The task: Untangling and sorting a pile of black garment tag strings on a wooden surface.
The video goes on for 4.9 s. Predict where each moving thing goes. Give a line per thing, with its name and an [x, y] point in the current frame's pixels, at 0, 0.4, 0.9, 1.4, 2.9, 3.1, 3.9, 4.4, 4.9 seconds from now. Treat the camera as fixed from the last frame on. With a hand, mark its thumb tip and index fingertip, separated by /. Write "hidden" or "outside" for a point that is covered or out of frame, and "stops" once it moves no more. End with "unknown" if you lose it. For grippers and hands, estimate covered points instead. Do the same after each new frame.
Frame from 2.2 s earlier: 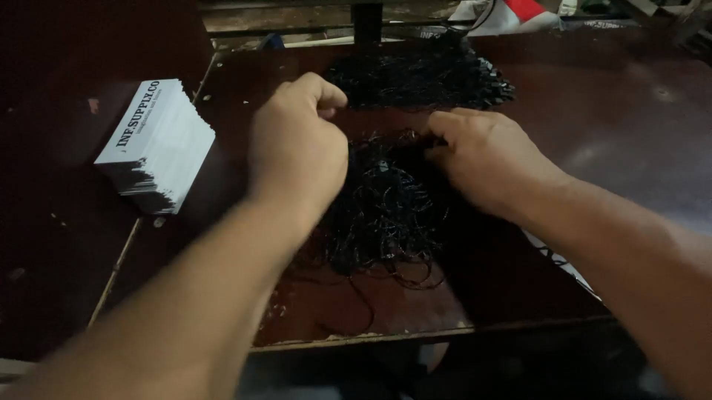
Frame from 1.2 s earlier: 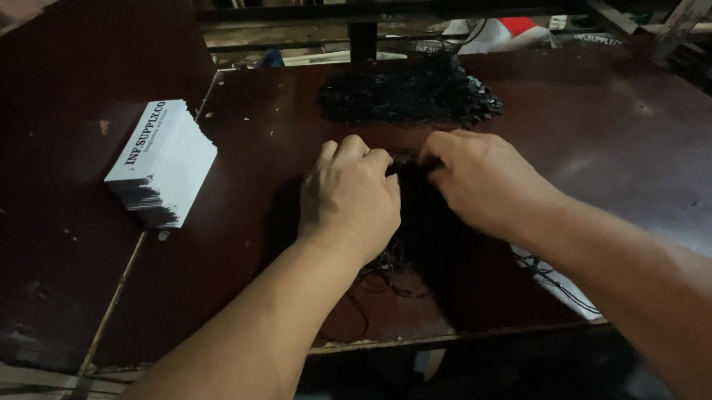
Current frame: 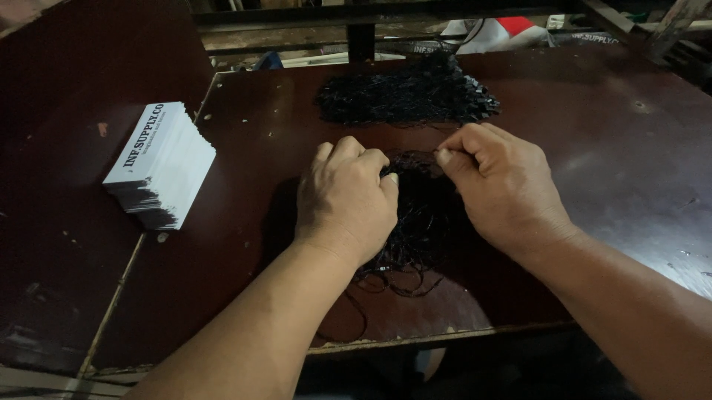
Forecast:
tangled pile of black tag strings: [403, 220] [409, 220] [412, 226] [384, 216] stops
black tag string: [427, 153] [433, 153] [430, 153] [461, 93] [413, 128] [412, 131] [398, 126] [400, 124] [401, 120]
left hand: [390, 176]/[383, 175] [418, 165]/[394, 128] [423, 169]/[387, 112] [432, 122]/[430, 141] [326, 131]/[322, 139] [320, 135]/[323, 140] [321, 126]/[321, 140] [326, 118]/[324, 134] [319, 110]/[314, 120]
right hand: [443, 152]/[445, 164] [447, 156]/[449, 160] [439, 144]/[446, 158] [481, 44]/[497, 69] [516, 124]/[519, 114] [508, 133]/[491, 129] [482, 127]/[466, 119] [475, 125]/[472, 111] [492, 119]/[483, 103]

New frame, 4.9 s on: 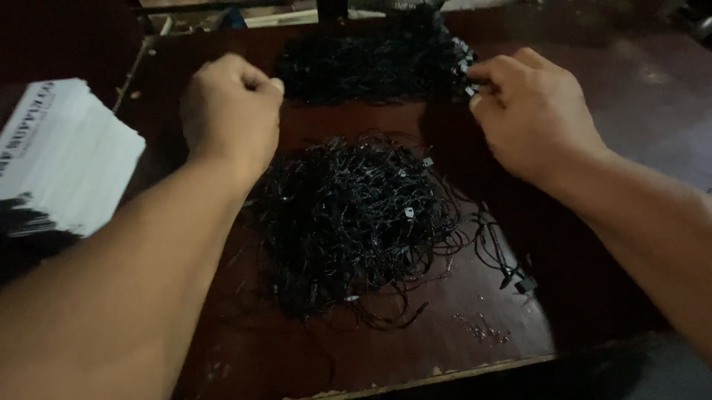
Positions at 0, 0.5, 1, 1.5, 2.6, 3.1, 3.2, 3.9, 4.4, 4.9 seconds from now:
tangled pile of black tag strings: [350, 220] [350, 220] [348, 221] [328, 216] [338, 234] [329, 236] [328, 234] [323, 236] [375, 257] [375, 257]
black tag string: hidden hidden hidden hidden [342, 136] [346, 127] [352, 127] [345, 129] [388, 121] [418, 107]
left hand: [275, 83]/[269, 96] [308, 182]/[303, 168] [297, 171]/[296, 163] [272, 155]/[272, 164] [326, 149]/[340, 129] [310, 144]/[316, 137] [316, 144]/[321, 139] [275, 145]/[286, 136] [306, 122]/[272, 51] [347, 110]/[366, 145]
right hand: [483, 93]/[473, 72] [515, 100]/[505, 93] [509, 108]/[497, 104] [512, 105]/[500, 105] [344, 138]/[346, 142] [381, 107]/[376, 116] [384, 104]/[383, 117] [394, 109]/[376, 117] [407, 106]/[394, 100] [484, 72]/[489, 82]

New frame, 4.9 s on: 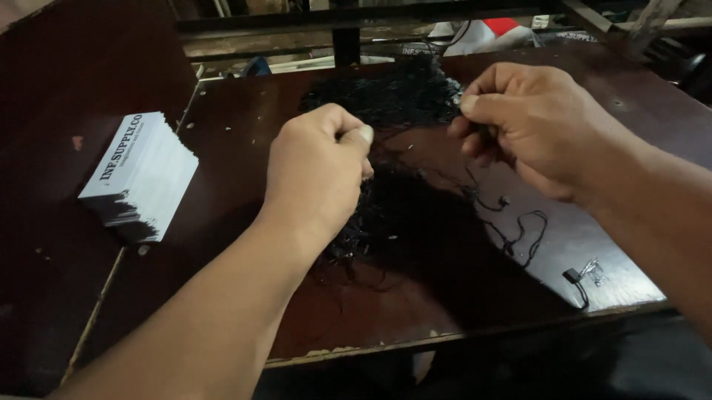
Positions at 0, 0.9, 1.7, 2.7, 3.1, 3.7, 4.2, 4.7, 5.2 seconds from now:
black tag string: [414, 128] [430, 131] [412, 142] [403, 131] [415, 129] [415, 128] [414, 145] [420, 138] [416, 163]
left hand: [360, 130]/[374, 155] [395, 132]/[399, 157] [410, 115]/[410, 139] [357, 117]/[357, 144] [369, 126]/[362, 131] [402, 126]/[396, 152] [413, 122]/[407, 143] [409, 123]/[412, 127] [365, 126]/[382, 112]
right hand: [464, 102]/[469, 109] [459, 118]/[461, 107] [393, 145]/[400, 153] [446, 120]/[423, 127] [450, 122]/[439, 119] [425, 116]/[444, 146] [409, 147]/[414, 142] [430, 135]/[432, 116] [436, 171]/[441, 157]

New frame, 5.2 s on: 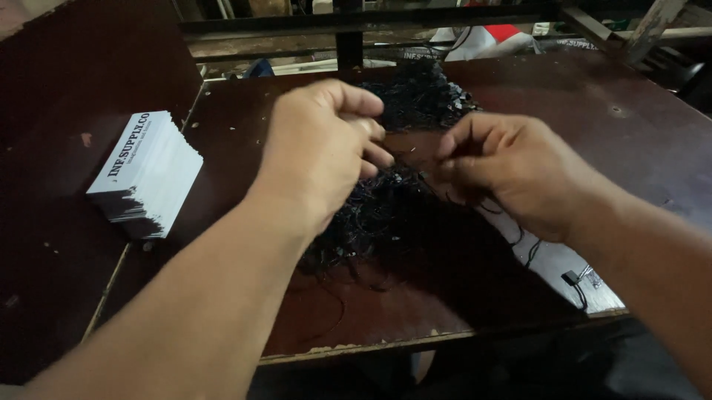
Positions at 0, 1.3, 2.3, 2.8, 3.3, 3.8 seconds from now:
tangled pile of black tag strings: [367, 217] [366, 216] [355, 208] [377, 216] stops
black tag string: [417, 164] [424, 130] [440, 139] [460, 131] [462, 139] [511, 165]
left hand: [368, 128]/[385, 114] [363, 164]/[371, 170] [308, 179]/[345, 165] [429, 138]/[428, 153] [439, 153]/[435, 171] [402, 144]/[414, 161]
right hand: [437, 172]/[442, 159] [498, 90]/[490, 73] [534, 113]/[528, 105] [474, 73]/[470, 78] [491, 101]/[476, 107] [500, 115]/[492, 109]

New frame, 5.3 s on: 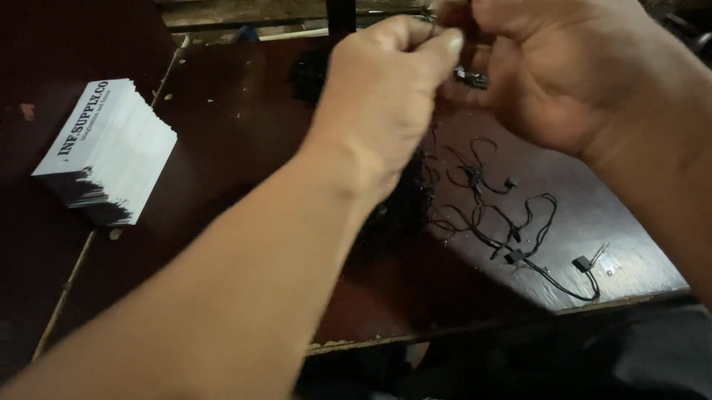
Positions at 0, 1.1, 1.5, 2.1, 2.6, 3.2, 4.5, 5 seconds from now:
black tag string: [456, 39] [428, 123] [405, 72] [396, 95] [395, 99] hidden hidden hidden
left hand: [462, 38]/[464, 56] [347, 123]/[357, 143] [314, 69]/[315, 93] [311, 92]/[309, 107] [313, 94]/[310, 105] [452, 123]/[447, 131] [509, 219]/[515, 204] [311, 132]/[303, 118]
right hand: [464, 29]/outside [507, 87]/[504, 105] [501, 72]/[496, 87] [478, 81]/[478, 88] [482, 86]/[482, 92] [497, 66]/[494, 67] unknown

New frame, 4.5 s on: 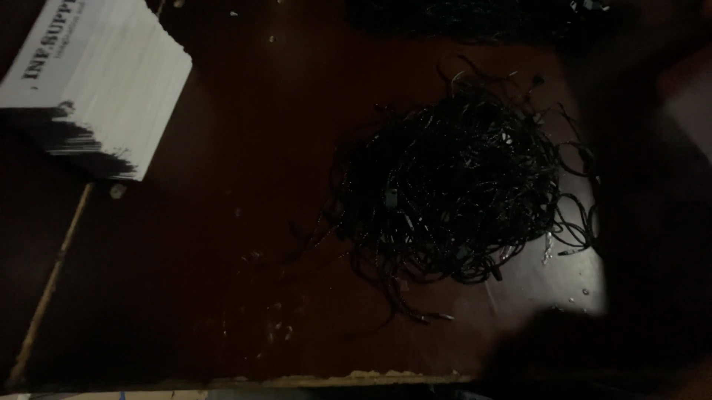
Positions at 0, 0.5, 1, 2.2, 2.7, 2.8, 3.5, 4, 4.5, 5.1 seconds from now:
tangled pile of black tag strings: [451, 187] [451, 187] [445, 213] [439, 213] [439, 213] [439, 213] [439, 220] [420, 217] stops
black tag string: hidden hidden [514, 127] [638, 76] [620, 72] [585, 68] [604, 63] [547, 57] [539, 6] [484, 44]
left hand: [648, 265]/[652, 240] [367, 96]/[356, 74] [386, 137]/[379, 146] [571, 150]/[651, 16] [549, 96]/[565, 95] [471, 100]/[491, 85] [510, 68]/[474, 115] [511, 58]/outside outside/[425, 19] [355, 38]/[363, 57]

